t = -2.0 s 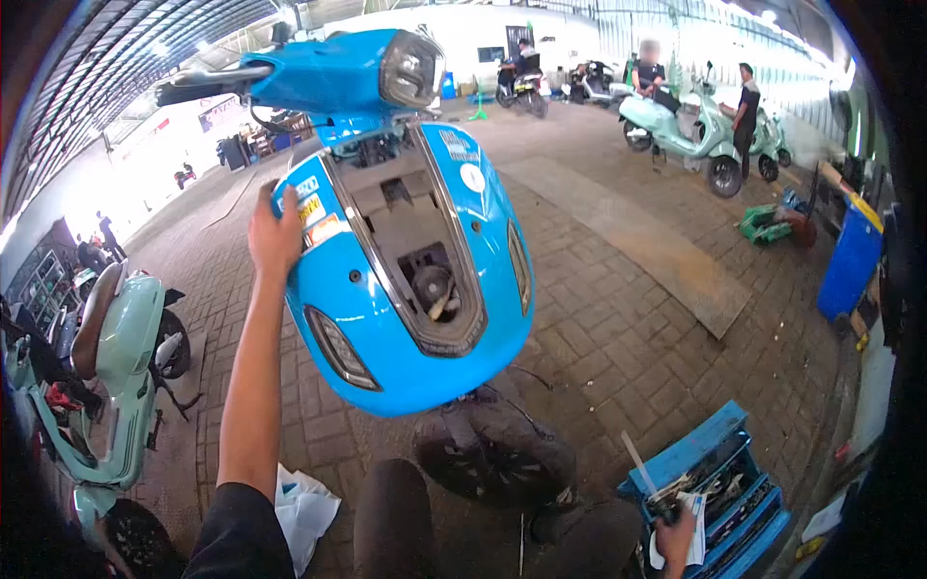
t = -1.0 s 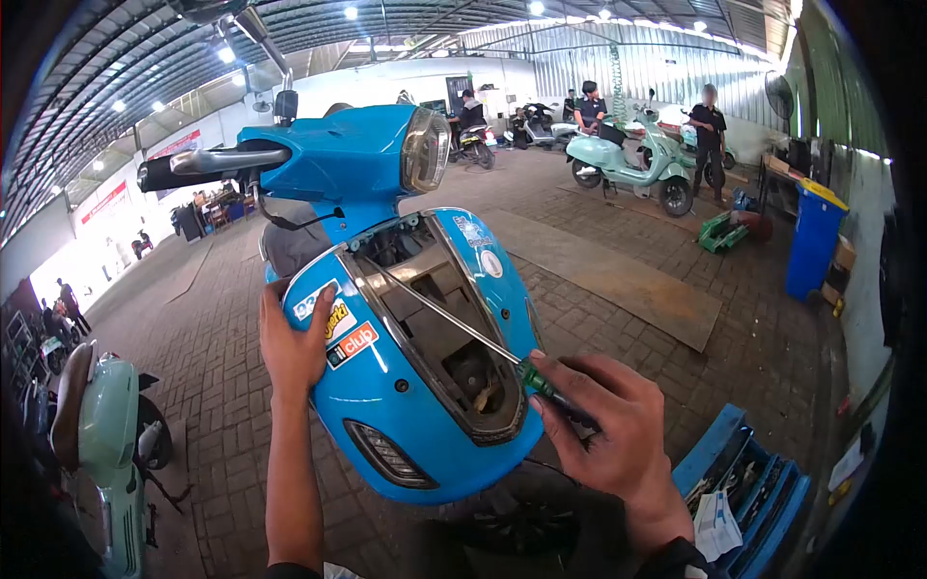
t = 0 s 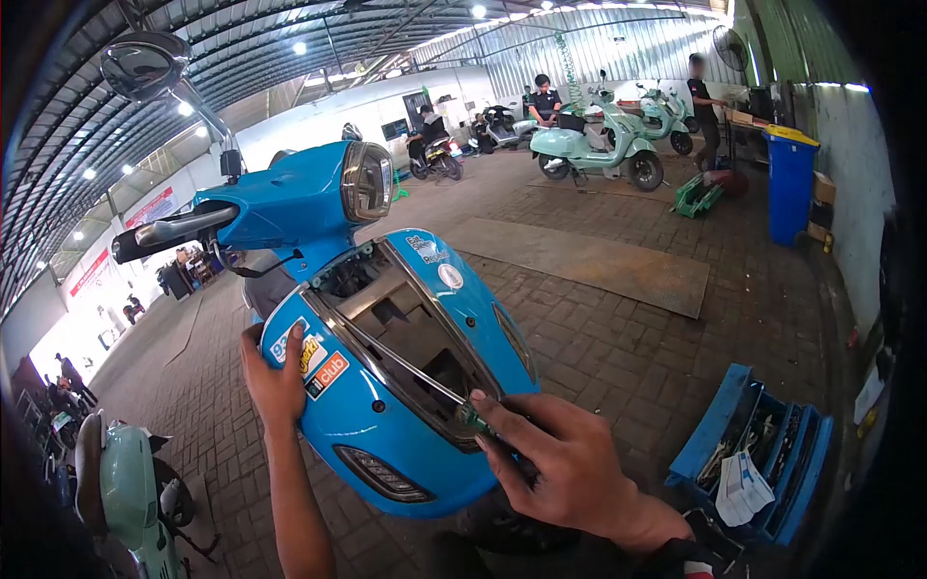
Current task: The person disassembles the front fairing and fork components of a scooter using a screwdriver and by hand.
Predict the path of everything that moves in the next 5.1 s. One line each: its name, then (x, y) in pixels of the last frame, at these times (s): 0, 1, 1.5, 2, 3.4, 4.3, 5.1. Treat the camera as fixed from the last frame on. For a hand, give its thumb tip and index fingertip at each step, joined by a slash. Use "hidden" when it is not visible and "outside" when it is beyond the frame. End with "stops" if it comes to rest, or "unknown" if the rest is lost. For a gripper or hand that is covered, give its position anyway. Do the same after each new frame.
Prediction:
long screwdriver with green and black handle: (442, 389) (469, 513) (483, 538) (498, 392) (462, 355) (468, 341) (572, 345)
left hand: (297, 330)/(266, 330) (241, 356)/(260, 382) (210, 370)/(228, 394) (291, 310)/(259, 303) (296, 317)/(263, 310) (300, 317)/(274, 306) (327, 310)/(314, 288)
right hand: (491, 449)/(477, 393) (564, 548)/(565, 519) (598, 566)/(576, 541) (570, 452)/(573, 416) (502, 396)/(495, 362) (505, 344)/(533, 308) (563, 374)/(579, 331)

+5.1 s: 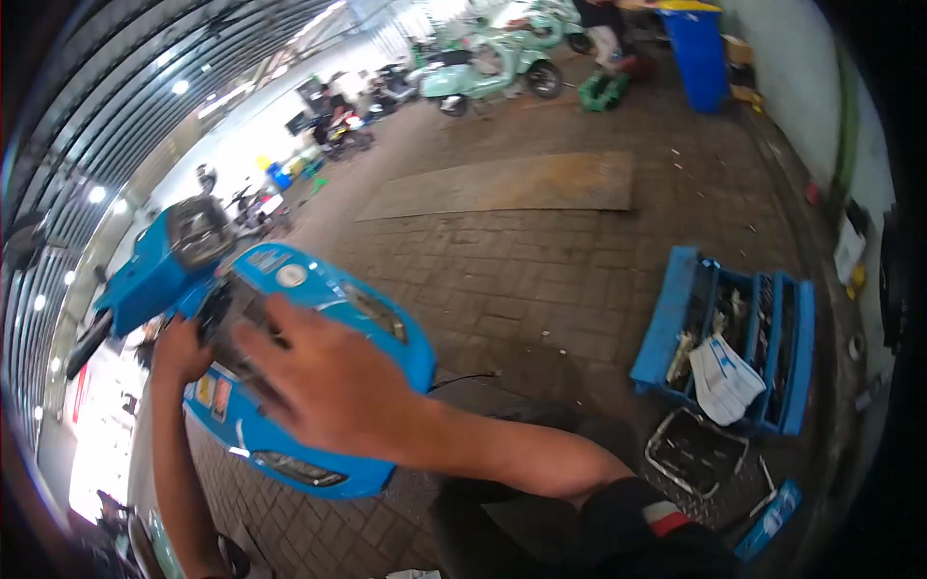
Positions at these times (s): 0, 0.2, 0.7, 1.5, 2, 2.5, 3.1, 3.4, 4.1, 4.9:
left hand: (208, 346)/(197, 331) (217, 348)/(206, 326) (226, 340)/(211, 314) (219, 345)/(205, 316) (219, 346)/(205, 316) (213, 346)/(198, 316) (211, 343)/(196, 325) (207, 341)/(192, 328) (203, 322)/(186, 324) (189, 319)/(188, 307)
right hand: (256, 372)/(247, 335) (252, 391)/(235, 341) (252, 396)/(232, 345) (243, 401)/(236, 358) (262, 402)/(254, 367) (281, 411)/(283, 369) (281, 418)/(277, 371) (277, 414)/(272, 375) (298, 418)/(291, 382) (285, 426)/(290, 407)

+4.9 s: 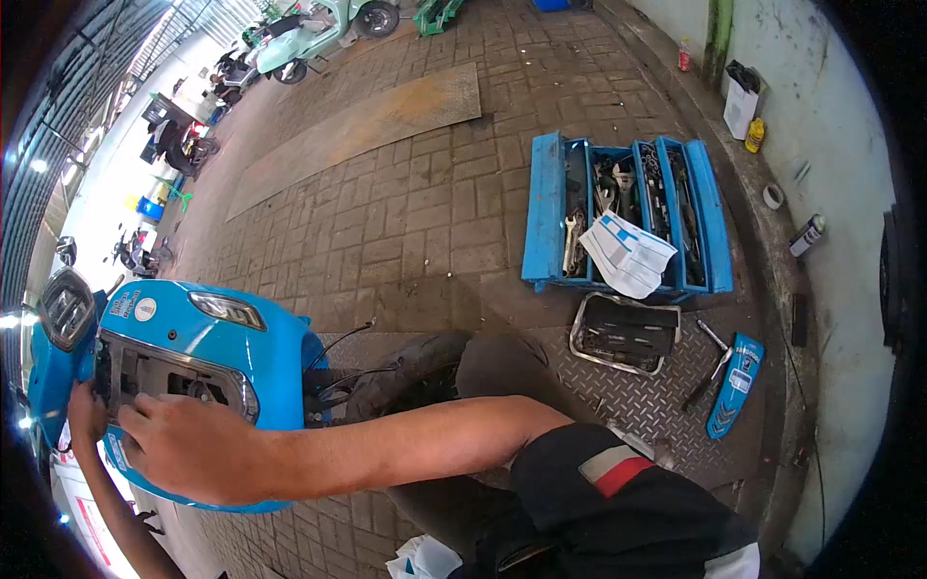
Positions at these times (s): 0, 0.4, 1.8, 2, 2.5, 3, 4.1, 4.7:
long screwdriver with green and black handle: hidden (147, 422) (690, 265) (674, 265) (627, 383) (612, 389) (317, 291) (121, 367)
left hand: (93, 396)/(90, 385) (79, 401)/(67, 378) (557, 350)/(551, 333) (418, 371)/(412, 364) (276, 443)/(280, 431) (278, 469)/(267, 465) (96, 382)/(89, 376) (104, 380)/(98, 373)
right hand: (150, 458)/(149, 439) (211, 475)/(191, 445) (730, 323)/(724, 321) (715, 319)/(711, 313) (647, 407)/(647, 390) (641, 409)/(639, 401) (419, 323)/(377, 282) (151, 367)/(133, 354)

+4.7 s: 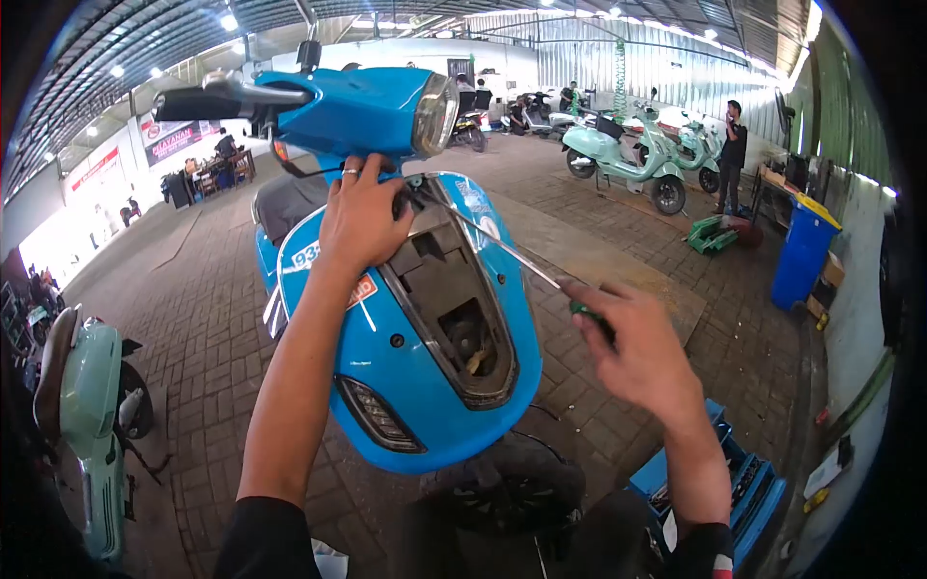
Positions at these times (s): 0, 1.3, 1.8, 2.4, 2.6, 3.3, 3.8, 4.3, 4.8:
long screwdriver with green and black handle: (529, 266) (555, 246) (586, 244) (610, 260) (607, 261) (629, 262) (632, 259) (616, 264) (602, 272)
left hand: (404, 207)/(397, 191) (425, 211)/(407, 196) (442, 214)/(411, 195) stops
right hand: (589, 321)/(571, 286) (634, 268)/(645, 243) (637, 281)/(652, 238) (643, 285)/(655, 245) (635, 290)/(650, 247) (647, 292)/(659, 256) (648, 296)/(660, 261) (647, 296)/(651, 256) (630, 302)/(637, 274)

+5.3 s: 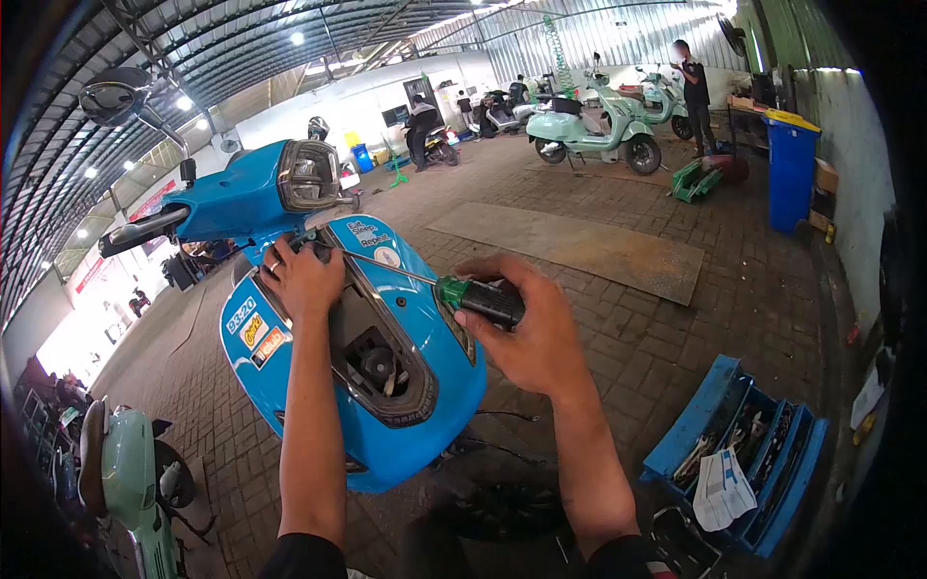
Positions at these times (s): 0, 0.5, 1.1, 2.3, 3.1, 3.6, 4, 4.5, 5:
long screwdriver with green and black handle: (427, 281) (429, 284) (424, 284) (430, 288) (423, 289) (427, 290) (428, 290) (392, 312) (420, 289)
left hand: (334, 254)/(309, 247) (333, 256)/(316, 247) (321, 254)/(312, 247) (324, 253)/(313, 245) (323, 253)/(313, 245) (323, 253)/(313, 244) (324, 253)/(313, 245) (319, 243)/(310, 248) (319, 240)/(311, 246)
right hand: (466, 310)/(469, 285) (468, 302)/(473, 267) (461, 311)/(458, 292) (461, 311)/(467, 267) (453, 319)/(453, 285) (462, 313)/(468, 265) (462, 316)/(463, 271) (414, 345)/(416, 314) (459, 314)/(457, 294)

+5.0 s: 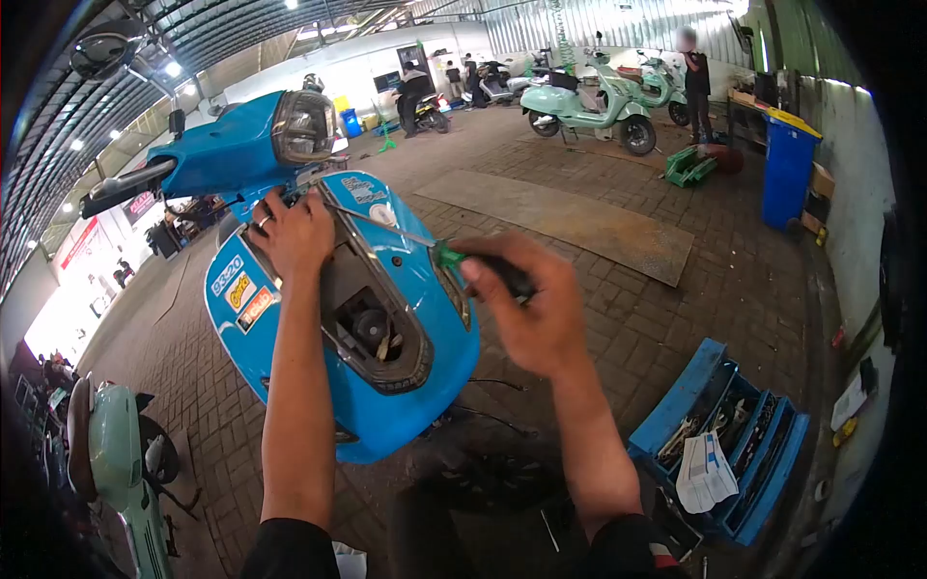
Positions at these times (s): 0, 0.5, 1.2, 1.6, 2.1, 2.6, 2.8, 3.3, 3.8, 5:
long screwdriver with green and black handle: (427, 243) (408, 259) (417, 256) (411, 255) (417, 257) (416, 252) (415, 252) (418, 252) (427, 247) (416, 260)
right hand: (470, 271)/(467, 250) (449, 293)/(450, 259) (450, 291)/(456, 260) (451, 293)/(451, 259) (457, 279)/(462, 256) (454, 282)/(462, 250) (457, 285)/(463, 241) (459, 271)/(470, 227) (465, 270)/(477, 242) (446, 282)/(450, 263)

